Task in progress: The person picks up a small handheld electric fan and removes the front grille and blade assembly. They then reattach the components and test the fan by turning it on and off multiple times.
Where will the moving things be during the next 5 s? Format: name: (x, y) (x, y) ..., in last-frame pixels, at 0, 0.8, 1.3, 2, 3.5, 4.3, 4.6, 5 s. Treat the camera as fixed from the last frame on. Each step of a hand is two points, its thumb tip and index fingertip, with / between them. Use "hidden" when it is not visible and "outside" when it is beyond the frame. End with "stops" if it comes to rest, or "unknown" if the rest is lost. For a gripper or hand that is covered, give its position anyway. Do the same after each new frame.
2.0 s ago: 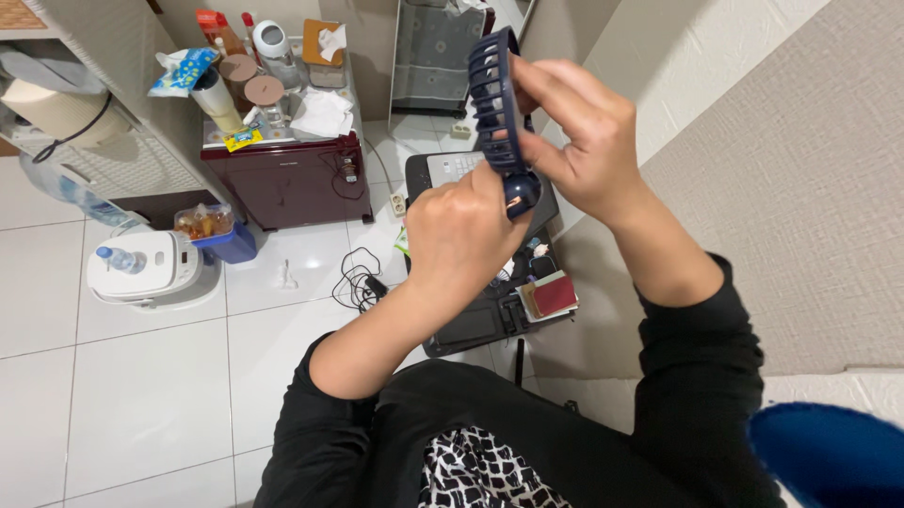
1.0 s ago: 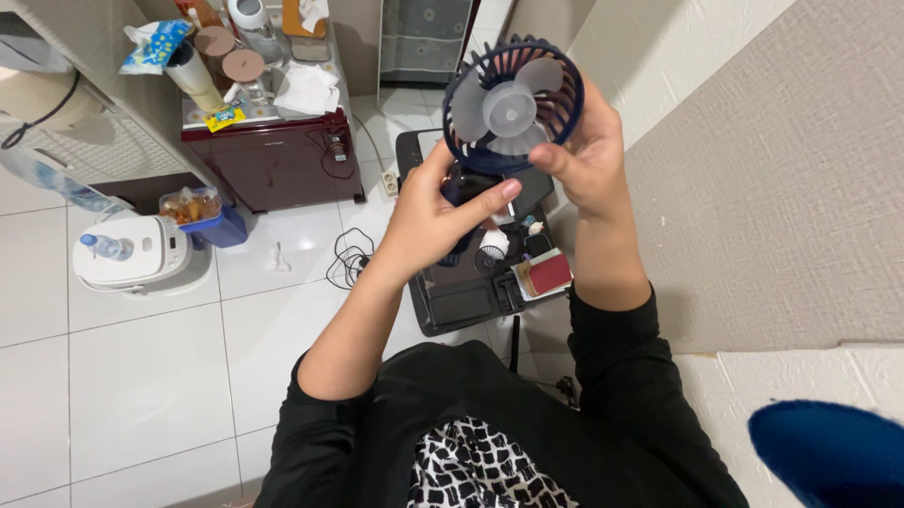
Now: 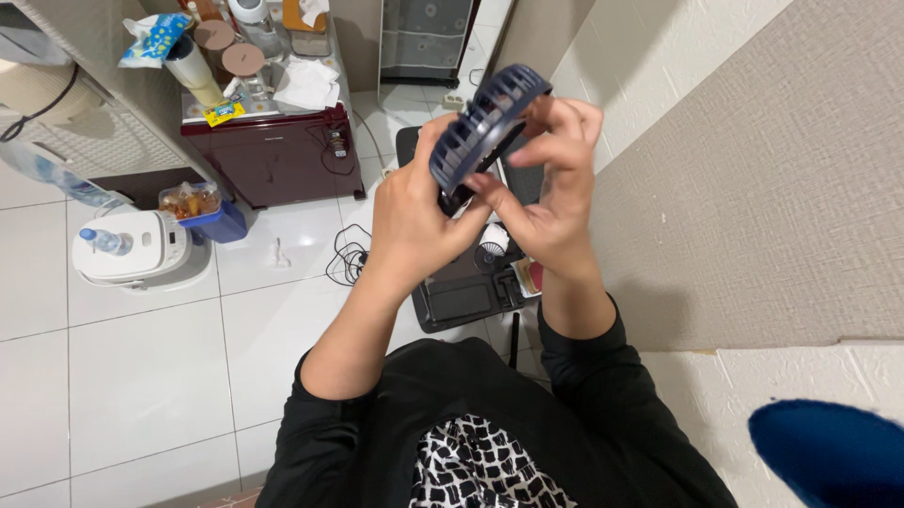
navy handheld electric fan: (480, 138) (453, 115) (477, 128) (519, 152) (484, 153) (500, 175) (474, 169) (460, 177)
left hand: (491, 188)/(462, 118) (465, 155)/(439, 98) (475, 160)/(463, 108) (507, 182)/(486, 110) (492, 186)/(480, 136) (493, 179)/(508, 192) (462, 156)/(488, 191) (434, 159)/(468, 172)
right hand: (464, 177)/(510, 144) (470, 106)/(470, 100) (501, 114)/(492, 111) (572, 151)/(537, 127) (492, 154)/(507, 138) (515, 168)/(518, 134) (516, 154)/(552, 106) (484, 207)/(500, 168)

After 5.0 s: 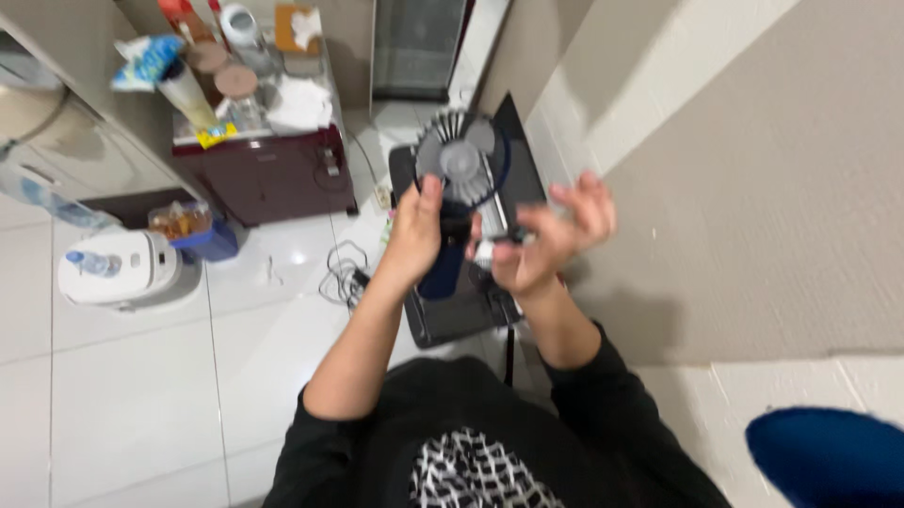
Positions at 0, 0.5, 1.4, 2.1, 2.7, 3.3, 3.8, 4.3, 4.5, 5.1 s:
navy handheld electric fan: (456, 186) (462, 182) (442, 168) (423, 154) (424, 162) (422, 159) (419, 153) (412, 161) (416, 166) (422, 159)
left hand: (430, 170)/(465, 181) (428, 180)/(454, 197) (383, 176)/(456, 189) (353, 162)/(442, 199) (355, 156)/(444, 201) (362, 160)/(440, 194) (358, 166)/(441, 205) (345, 171)/(435, 210) (344, 174)/(436, 210) (345, 157)/(438, 199)
right hand: (481, 218)/(496, 178) (465, 227)/(492, 184) (498, 226)/(485, 195) (473, 239)/(451, 217) (430, 258)/(432, 221) (401, 284)/(428, 216) (401, 296)/(428, 221) (407, 296)/(429, 217) (403, 299)/(426, 221) (405, 298)/(434, 218)

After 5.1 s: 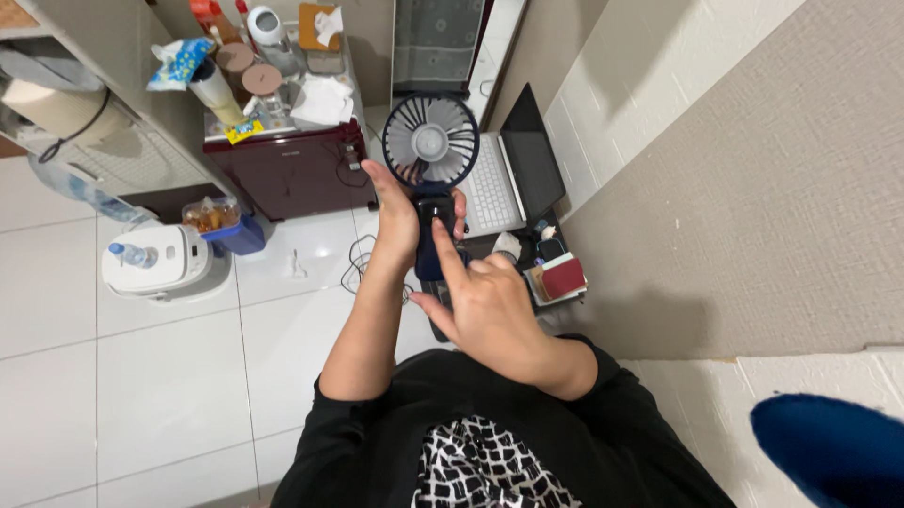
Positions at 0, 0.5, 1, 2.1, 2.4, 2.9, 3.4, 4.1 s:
navy handheld electric fan: (431, 167) (433, 173) (435, 174) (432, 170) (437, 178) (437, 178) (448, 191) (493, 216)
left hand: (357, 165)/(446, 206) (361, 167)/(451, 206) (362, 168)/(452, 209) (362, 172)/(453, 213) (364, 175)/(456, 214) (357, 185)/(454, 216) (376, 198)/(466, 228) (476, 229)/(500, 236)
right hand: (413, 300)/(440, 223) (410, 295)/(434, 221) (413, 299)/(439, 224) (420, 312)/(445, 237) (413, 300)/(439, 226) (417, 308)/(436, 236) (461, 257)/(488, 201) (485, 221)/(523, 196)

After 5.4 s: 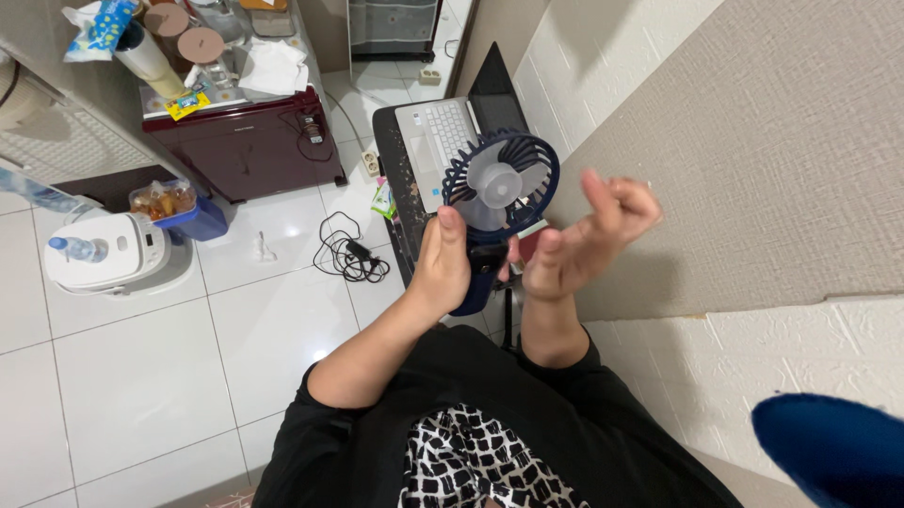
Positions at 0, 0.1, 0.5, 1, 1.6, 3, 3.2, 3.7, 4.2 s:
navy handheld electric fan: (493, 206) (489, 202) (482, 204) (473, 198) (467, 197) (467, 188) (469, 191) (475, 192) (486, 188)
left hand: (443, 213)/(509, 241) (438, 208)/(507, 235) (427, 202)/(498, 226) (414, 193)/(494, 220) (405, 190)/(486, 211) (405, 179)/(485, 211) (444, 181)/(489, 215) (469, 186)/(490, 207) (484, 204)/(486, 200)
right hand: (551, 236)/(567, 189) (565, 242)/(561, 190) (551, 248)/(543, 217) (564, 247)/(537, 234) (608, 246)/(551, 235) (516, 185)/(557, 141) (483, 187)/(523, 117) (484, 183)/(516, 125) (495, 195)/(521, 130)

